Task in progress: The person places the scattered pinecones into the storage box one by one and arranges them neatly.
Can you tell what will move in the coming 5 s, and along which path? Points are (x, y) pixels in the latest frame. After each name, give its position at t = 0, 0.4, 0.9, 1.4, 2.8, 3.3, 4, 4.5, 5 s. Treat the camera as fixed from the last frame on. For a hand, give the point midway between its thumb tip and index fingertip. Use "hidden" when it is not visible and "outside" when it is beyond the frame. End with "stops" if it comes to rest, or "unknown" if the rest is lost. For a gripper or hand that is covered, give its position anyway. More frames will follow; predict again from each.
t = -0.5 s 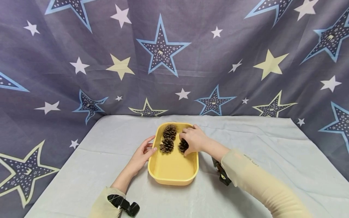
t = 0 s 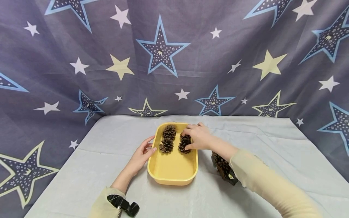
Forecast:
brown pinecone: (216, 157) (216, 157) (216, 157) (216, 157) (220, 155) (220, 150) (218, 142) (213, 140) (208, 140)
right hand: (180, 142) (191, 138) (206, 140) (212, 148) (214, 153) (214, 148) (213, 142) (207, 139) (202, 138)

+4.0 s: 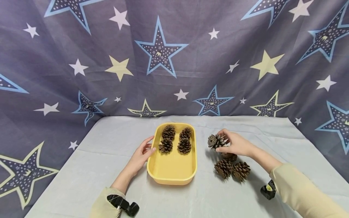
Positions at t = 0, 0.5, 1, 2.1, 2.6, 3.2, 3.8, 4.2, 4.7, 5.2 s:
brown pinecone: (217, 142) (212, 140) (207, 140) (186, 143) (176, 148) (168, 157) (164, 158) stops
right hand: (212, 142) (206, 139) (201, 138) (179, 140) (169, 147) (163, 158) (158, 159) (159, 158) (158, 157) (167, 150)

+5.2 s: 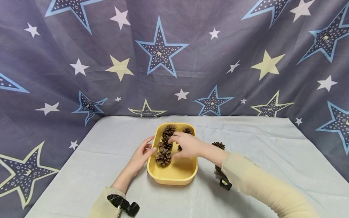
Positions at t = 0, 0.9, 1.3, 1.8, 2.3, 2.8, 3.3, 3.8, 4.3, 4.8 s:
brown pinecone: (218, 148) (218, 148) (218, 148) (218, 148) (217, 149) (217, 149) (218, 147) (216, 144) (214, 143) (207, 140)
right hand: (167, 150) (198, 138) (209, 140) (211, 146) (212, 147) (211, 148) (211, 146) (209, 143) (206, 142) (199, 141)

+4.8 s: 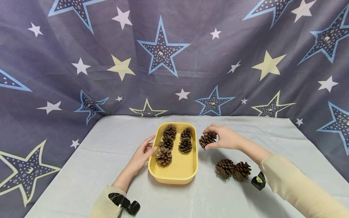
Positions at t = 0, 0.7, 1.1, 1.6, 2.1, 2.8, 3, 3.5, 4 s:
brown pinecone: (208, 140) (193, 140) (187, 147) (186, 153) stops
right hand: (200, 140) (186, 141) (180, 148) (179, 154) (178, 155) (181, 152) (184, 148) (200, 150) (214, 157)

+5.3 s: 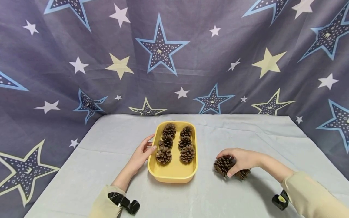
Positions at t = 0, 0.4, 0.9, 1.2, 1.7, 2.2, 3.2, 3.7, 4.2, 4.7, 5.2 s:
brown pinecone: (224, 165) (223, 163) (220, 159) (218, 156) (211, 152) (205, 149) (187, 152) (180, 159) (172, 166) (168, 168) (165, 168)
right hand: (217, 166) (216, 164) (213, 159) (211, 156) (205, 152) (198, 150) (180, 153) (172, 160) (166, 166) (163, 168) (159, 168)

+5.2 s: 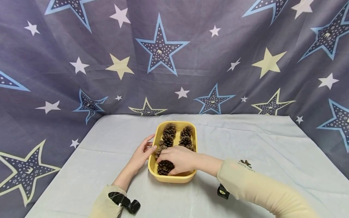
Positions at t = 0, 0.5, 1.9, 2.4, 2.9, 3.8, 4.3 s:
brown pinecone: (245, 165) (245, 165) (245, 165) (245, 165) (243, 169) (231, 159) (212, 153)
right hand: (159, 168) (156, 167) (199, 152) (223, 159) (235, 170) (222, 160) (202, 152)

